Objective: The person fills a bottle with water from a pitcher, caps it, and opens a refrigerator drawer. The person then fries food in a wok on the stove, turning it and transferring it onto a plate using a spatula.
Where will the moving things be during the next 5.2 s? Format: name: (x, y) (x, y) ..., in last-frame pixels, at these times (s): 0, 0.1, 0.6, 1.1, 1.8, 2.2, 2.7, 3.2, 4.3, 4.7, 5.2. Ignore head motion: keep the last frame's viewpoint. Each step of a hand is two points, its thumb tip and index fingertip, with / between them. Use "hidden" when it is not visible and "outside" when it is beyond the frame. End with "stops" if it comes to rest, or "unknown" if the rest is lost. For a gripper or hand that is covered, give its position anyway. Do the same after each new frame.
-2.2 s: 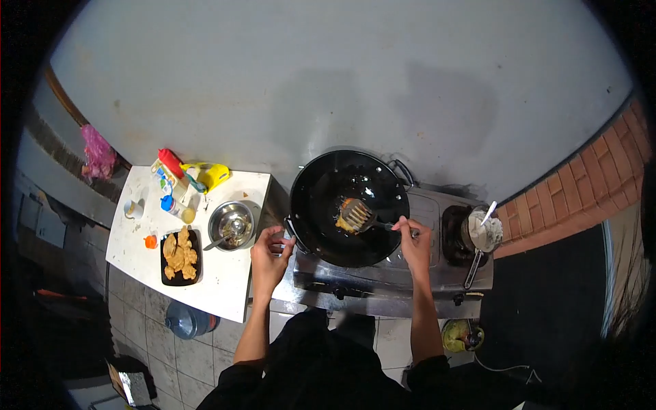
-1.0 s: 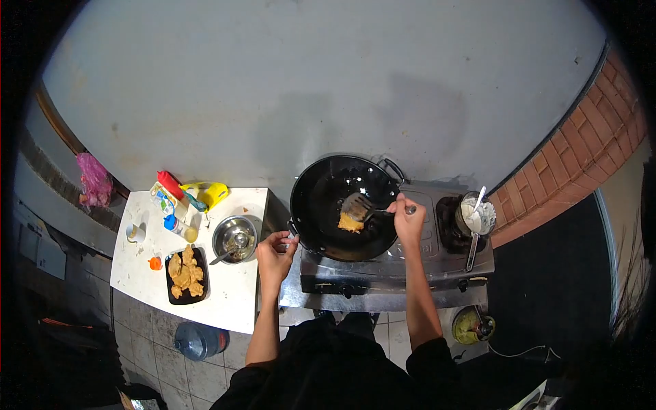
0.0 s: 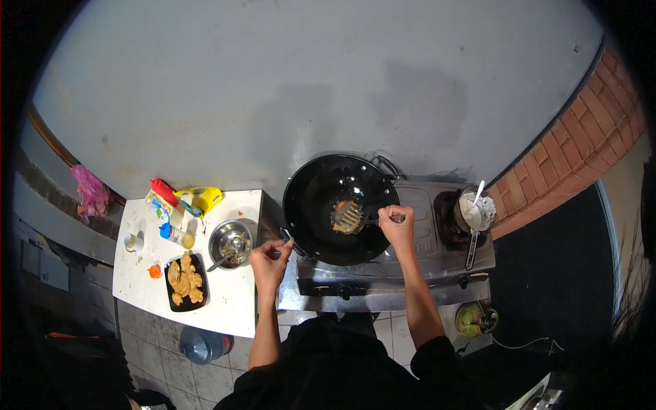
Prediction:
right hand: (383, 210)/(390, 220) (383, 210)/(390, 220) (385, 208)/(388, 222) (387, 208)/(383, 221) (382, 198)/(382, 210) (387, 188)/(385, 205) (381, 200)/(385, 211) (380, 195)/(384, 208) (383, 192)/(389, 200) (384, 194)/(387, 202) (390, 193)/(386, 201)

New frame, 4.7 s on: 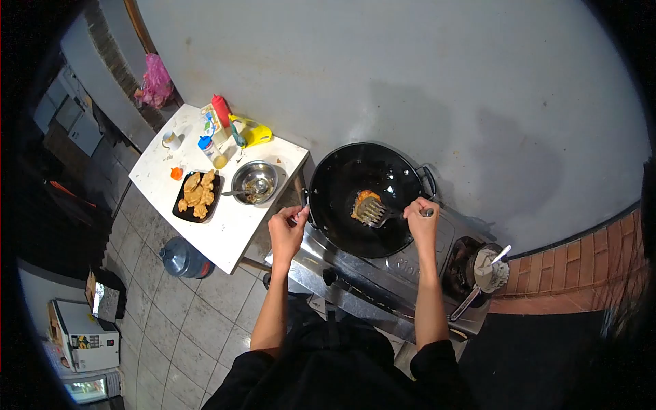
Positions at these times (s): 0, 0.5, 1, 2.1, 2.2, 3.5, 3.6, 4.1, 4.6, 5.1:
slotted metal spatula: (387, 214) (387, 214) (386, 213) (399, 205) (403, 210) (389, 218) (391, 215) (396, 218) (390, 210) (397, 206)
right hand: (413, 206)/(413, 214) (418, 206)/(411, 211) (418, 206)/(415, 213) (436, 200)/(433, 214) (441, 198)/(436, 214) (411, 198)/(415, 211) (422, 199)/(421, 213) (420, 201)/(422, 212) (401, 188)/(409, 199) (417, 184)/(421, 196)

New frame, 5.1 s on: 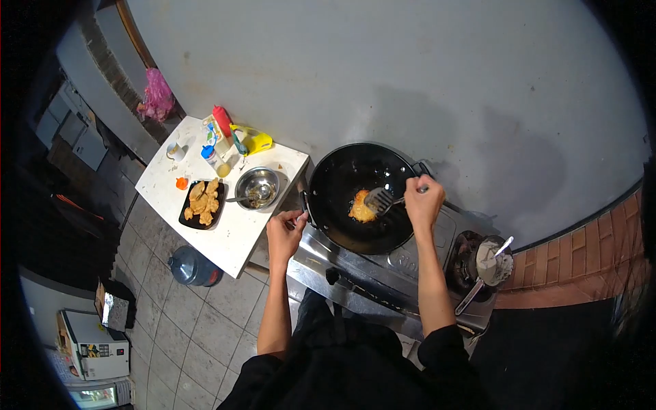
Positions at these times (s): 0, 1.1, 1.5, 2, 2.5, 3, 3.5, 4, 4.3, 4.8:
slotted metal spatula: (393, 202) (385, 211) (391, 207) (385, 212) (384, 208) (399, 209) (387, 198) (385, 186) (406, 212) (385, 208)
golden fried fritter: (362, 206) (362, 206) (362, 206) (362, 206) (362, 206) (362, 206) (353, 195) (350, 194) (366, 203) (348, 191)
right hand: (411, 179)/(416, 191) (403, 192)/(410, 204) (419, 194)/(419, 210) (412, 205)/(413, 217) (416, 193)/(417, 209) (413, 183)/(417, 197) (408, 174)/(411, 190) (405, 166)/(407, 183) (423, 183)/(424, 195) (408, 182)/(409, 194)

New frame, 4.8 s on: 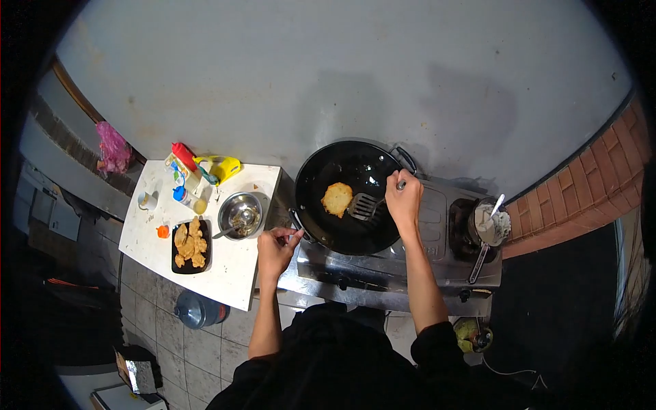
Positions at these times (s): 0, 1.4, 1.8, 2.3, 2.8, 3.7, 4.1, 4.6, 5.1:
slotted metal spatula: (377, 204) (377, 205) (390, 188) (386, 201) (369, 199) (374, 204) (369, 200) (375, 205) (377, 208)
golden fried fritter: (337, 199) (334, 196) (346, 202) (345, 210) (333, 197) (347, 203) stops
right hand: (394, 173)/(398, 184) (403, 185)/(405, 197) (406, 177)/(411, 188) (415, 173)/(417, 190) (401, 169)/(404, 186) (392, 171)/(397, 182) (379, 170)/(384, 179) (403, 174)/(403, 192) (414, 176)/(413, 196)

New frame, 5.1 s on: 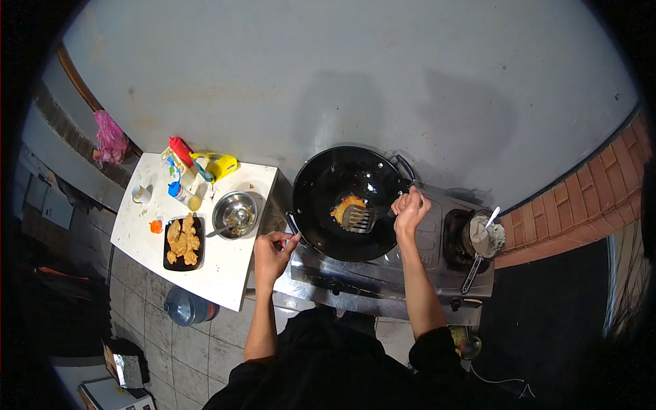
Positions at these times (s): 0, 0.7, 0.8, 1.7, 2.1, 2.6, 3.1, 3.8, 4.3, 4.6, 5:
right hand: (413, 186)/(411, 206) (406, 180)/(399, 196) unknown

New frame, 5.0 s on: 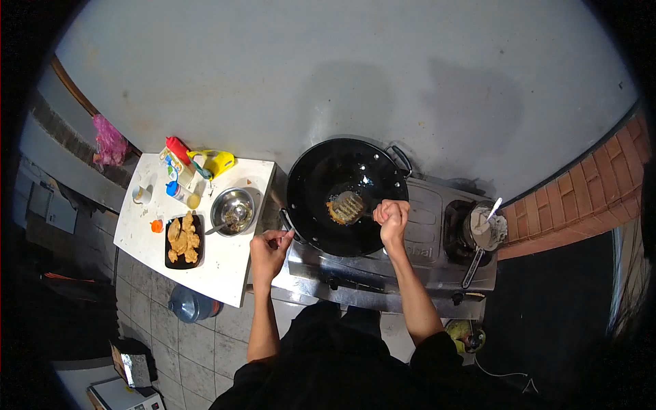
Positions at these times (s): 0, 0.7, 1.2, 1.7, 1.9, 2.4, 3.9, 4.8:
slotted metal spatula: (363, 212) (363, 213) (363, 212) (362, 212) (362, 211) (363, 213) (375, 218) (371, 210)
right hand: (387, 206)/(389, 222) (388, 207)/(390, 222) (388, 208)/(391, 222) (389, 207)/(393, 222) (390, 208)/(393, 223) (390, 207)/(391, 222) (393, 190)/(399, 215) (382, 173)/(391, 199)

